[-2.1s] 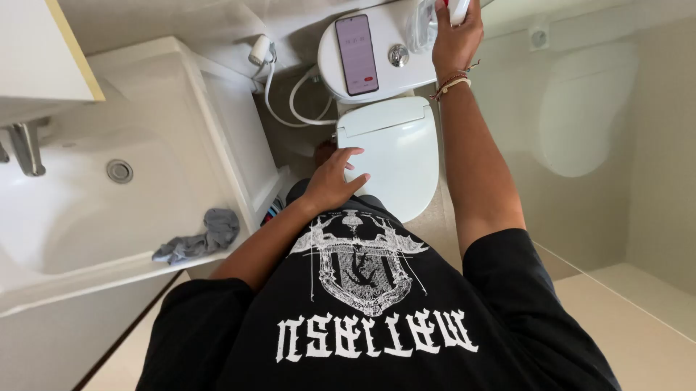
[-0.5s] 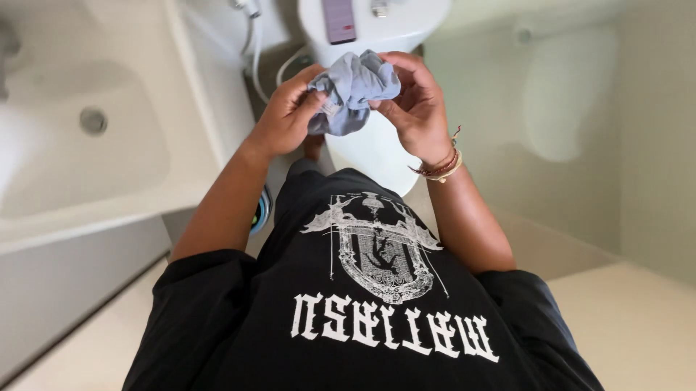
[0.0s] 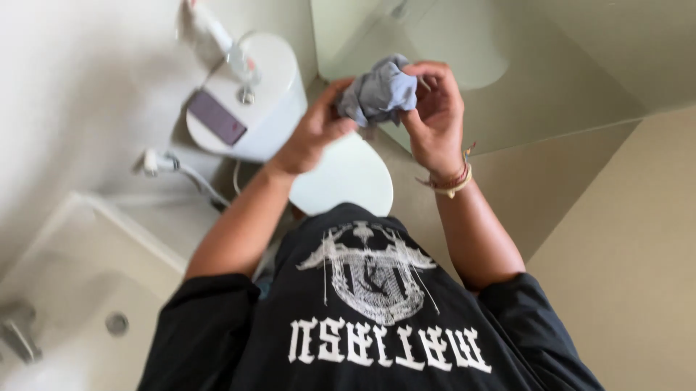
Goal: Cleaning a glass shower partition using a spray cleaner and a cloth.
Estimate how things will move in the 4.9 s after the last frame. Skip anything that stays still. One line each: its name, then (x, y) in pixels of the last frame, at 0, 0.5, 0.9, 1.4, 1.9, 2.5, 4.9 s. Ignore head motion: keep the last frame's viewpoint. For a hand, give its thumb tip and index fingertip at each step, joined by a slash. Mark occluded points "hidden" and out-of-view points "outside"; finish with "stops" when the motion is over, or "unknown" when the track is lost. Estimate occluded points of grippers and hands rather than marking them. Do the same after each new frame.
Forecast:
grey cloth: (378, 91) (461, 117) outside hidden hidden hidden hidden
left hand: (354, 129)/(363, 82) (450, 116)/(462, 108) outside unknown
right hand: (398, 104)/(407, 72) (449, 117)/(474, 91) outside unknown

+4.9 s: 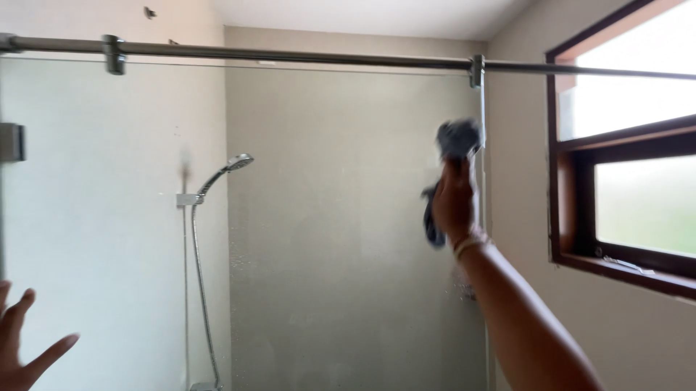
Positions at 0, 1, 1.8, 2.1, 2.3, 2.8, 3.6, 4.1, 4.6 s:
grey cloth: (452, 157) (195, 198) (128, 106) (49, 232) (62, 240) (148, 196) (216, 229) (416, 207) (475, 202)
right hand: (444, 168)/(442, 145) (220, 217)/(196, 195) (145, 151)/(113, 120) (67, 264)/(33, 232) (105, 252)/(74, 229) (161, 242)/(140, 205) (209, 273)/(202, 248) (411, 238)/(404, 212) (453, 230)/(458, 206)

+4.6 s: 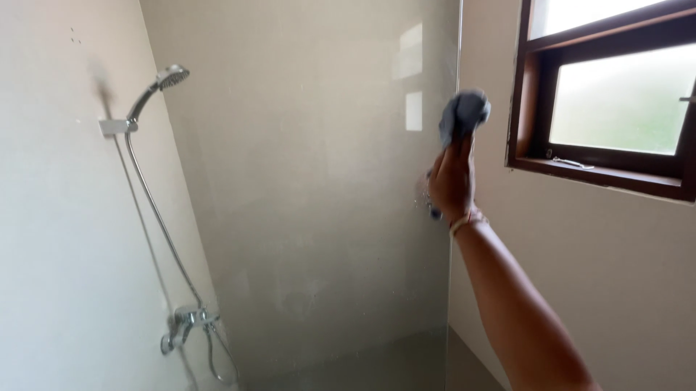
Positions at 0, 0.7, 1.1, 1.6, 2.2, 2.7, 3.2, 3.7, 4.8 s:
grey cloth: (462, 117) (431, 208) (448, 168) (327, 250) (173, 294) outside (172, 252) outside (343, 258)
left hand: outside/(71, 389) outside outside outside outside outside outside outside outside
right hand: (438, 150)/(444, 124) (405, 238)/(417, 215) (421, 198)/(429, 173) (315, 276)/(318, 246) (174, 319)/(165, 293) outside (174, 284)/(163, 258) (7, 364)/outside (333, 285)/(342, 262)

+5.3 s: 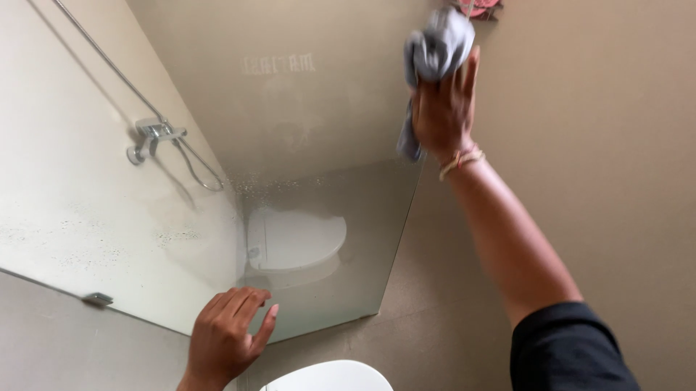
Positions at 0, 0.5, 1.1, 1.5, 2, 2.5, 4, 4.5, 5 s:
grey cloth: (437, 54) (403, 152) (392, 83) (392, 167) (328, 93) (257, 116) (38, 124) (61, 258) (87, 222)
left hand: (270, 306)/(265, 299) (305, 292)/(305, 286) (300, 300)/(305, 294) (286, 306)/(284, 303) (254, 324)/(249, 319) (206, 348)/(201, 343) outside outside/(0, 324) (7, 323)/(7, 325)
right hand: (421, 82)/(415, 51) (395, 170)/(397, 140) (400, 85)/(400, 80) (402, 169)/(391, 157) (337, 112)/(320, 88) (270, 125)/(249, 109) (89, 83)/(55, 76) (99, 251)/(60, 247) unknown

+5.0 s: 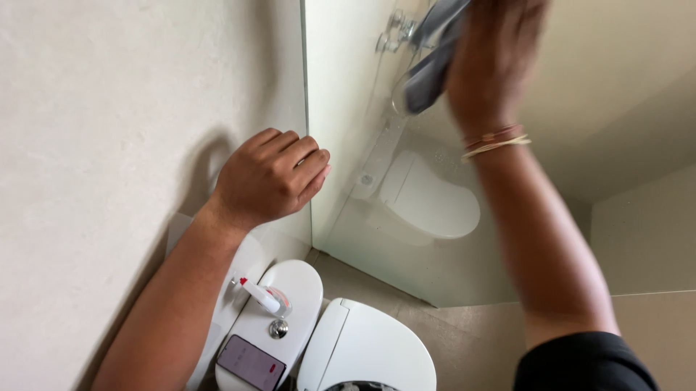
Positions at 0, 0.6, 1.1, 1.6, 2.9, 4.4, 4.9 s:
grey cloth: (366, 93) (447, 71) (381, 136) (331, 153) (414, 166) (465, 207) (676, 221)
left hand: (318, 153)/(317, 155) (315, 160)/(314, 157) (322, 171)/(307, 171) (323, 173)/(307, 176) (317, 168)/(313, 167) (421, 302)/(422, 298) (447, 314)/(445, 310)

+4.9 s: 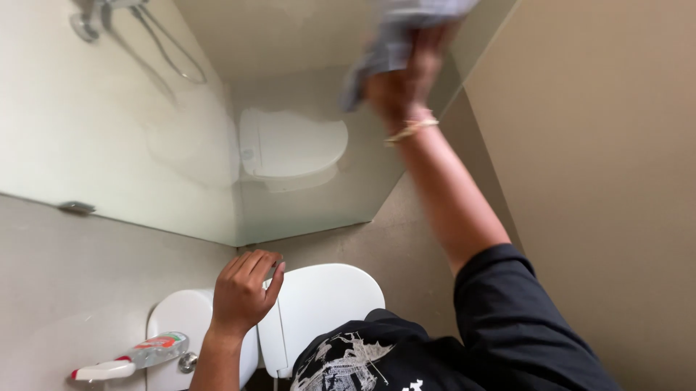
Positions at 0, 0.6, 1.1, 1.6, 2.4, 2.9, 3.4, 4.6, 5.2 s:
grey cloth: (397, 38) (409, 53) (362, 142) (411, 85) (338, 215) (273, 303) outside outside outside
clear spray bottle with white and red trigger: (137, 357) (137, 357) (137, 357) (137, 357) (137, 357) (137, 357) (137, 357) (137, 357) (103, 368)
left hand: (278, 263)/(277, 260) (293, 256)/(293, 253) (310, 262)/(305, 261) (310, 266)/(307, 261) (308, 285)/(301, 275) (291, 317)/(282, 307) outside outside outside
right hand: (378, 45)/(387, 13) (395, 60)/(398, 38) (366, 149)/(358, 144) (404, 101)/(398, 78) (353, 226)/(343, 209) (291, 312)/(274, 296) outside outside (118, 362)/(84, 331)

